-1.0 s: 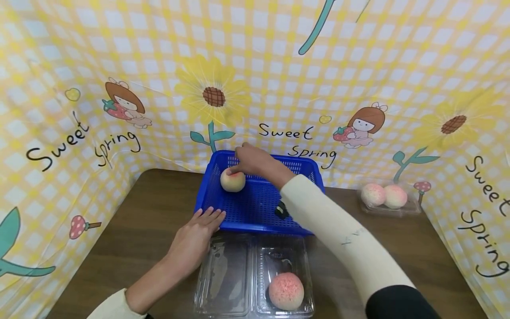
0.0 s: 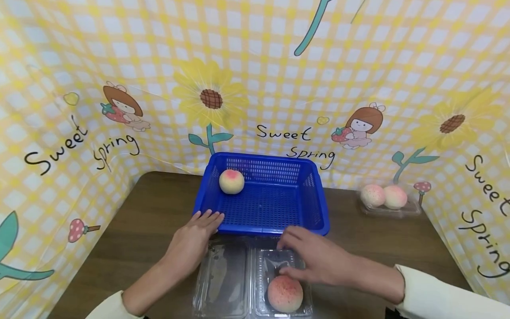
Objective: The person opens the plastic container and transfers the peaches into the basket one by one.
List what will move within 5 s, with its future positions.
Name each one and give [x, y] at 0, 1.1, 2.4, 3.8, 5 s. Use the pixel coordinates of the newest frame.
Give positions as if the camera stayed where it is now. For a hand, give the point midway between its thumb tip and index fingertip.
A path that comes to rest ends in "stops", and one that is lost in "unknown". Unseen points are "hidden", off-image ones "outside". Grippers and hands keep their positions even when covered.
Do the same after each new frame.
pink speckled peach: [284, 294] [282, 288] [278, 282] [284, 240] [274, 187]
right hand: [271, 258] [270, 284] [266, 280] [272, 240] [263, 188]

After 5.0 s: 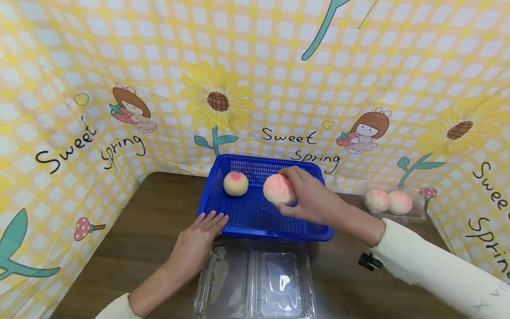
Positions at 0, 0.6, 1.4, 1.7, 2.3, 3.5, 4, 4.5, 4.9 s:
pink speckled peach: [279, 190] [269, 174] [262, 172] [262, 176] [259, 184] stops
left hand: [212, 224] [211, 224] [210, 225] [210, 224] [211, 224] [213, 224] [215, 222] [206, 256] [194, 268]
right hand: [268, 190] [259, 174] [252, 172] [251, 176] [249, 184] [250, 183] [266, 176] [306, 226] [308, 273]

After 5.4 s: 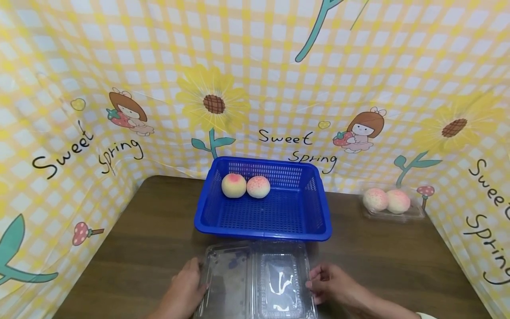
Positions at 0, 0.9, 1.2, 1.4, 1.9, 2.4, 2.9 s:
open clear plastic clamshell container: [254, 283] [242, 284] [215, 281] [191, 279] [163, 272] [153, 269] [151, 269]
left hand: [198, 271] [184, 272] [156, 268] unknown
right hand: [298, 280] [286, 289] [261, 287] [236, 282] [203, 275] [195, 271] [227, 277]

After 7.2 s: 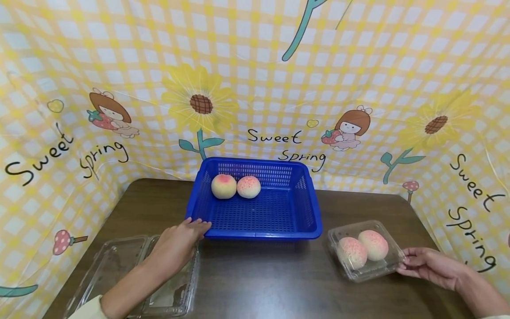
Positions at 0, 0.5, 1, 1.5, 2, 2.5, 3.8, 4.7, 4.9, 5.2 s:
clear plastic clamshell container with two peaches: [366, 251] [367, 252] [367, 251] [366, 251] [362, 265] [319, 282] [269, 275] stops
left hand: [199, 229] [270, 244] [332, 274] [336, 265] [328, 279] [277, 295] [224, 275] [282, 280] [282, 279] [282, 276]
right hand: [390, 257] [387, 242] [376, 236] [377, 238] [374, 250] [340, 268] [294, 267] [298, 289] stops

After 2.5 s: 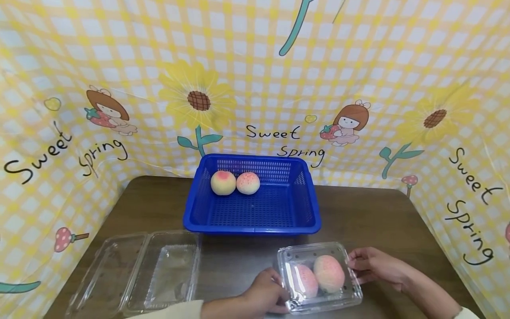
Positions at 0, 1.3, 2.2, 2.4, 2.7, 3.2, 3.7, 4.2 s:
clear plastic clamshell container with two peaches: [318, 276] [268, 270] stops
left hand: [276, 290] [224, 270] [281, 275] stops
right hand: [338, 263] [293, 262] [297, 284] [297, 284] [297, 283] [296, 283] stops

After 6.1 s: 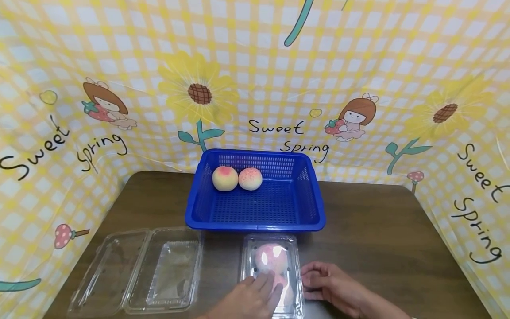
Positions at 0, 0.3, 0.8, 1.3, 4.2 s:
left hand: [270, 289] [273, 291] [265, 292] [274, 286] [198, 283]
right hand: [294, 276] [293, 287] [292, 295] [289, 295] [296, 260]

